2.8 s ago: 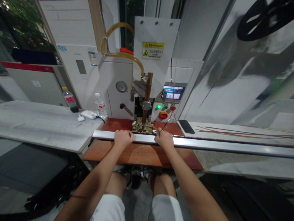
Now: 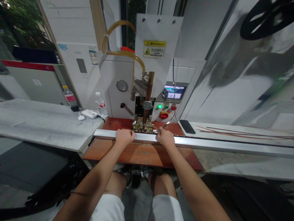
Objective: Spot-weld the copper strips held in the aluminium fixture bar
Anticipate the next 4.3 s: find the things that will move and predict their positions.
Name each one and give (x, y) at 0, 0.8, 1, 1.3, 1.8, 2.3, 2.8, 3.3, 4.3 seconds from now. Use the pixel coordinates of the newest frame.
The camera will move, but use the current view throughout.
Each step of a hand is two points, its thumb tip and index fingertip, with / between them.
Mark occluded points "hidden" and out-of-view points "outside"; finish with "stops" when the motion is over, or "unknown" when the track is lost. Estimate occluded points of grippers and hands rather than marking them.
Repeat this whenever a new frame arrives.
right hand: (158, 131)/(159, 132) (157, 130)/(159, 131) (158, 130)/(159, 131) (158, 130)/(159, 131) (158, 130)/(159, 131) (157, 129)/(159, 131) (157, 129)/(158, 130) (158, 128)/(159, 130) (151, 129)/(152, 129)

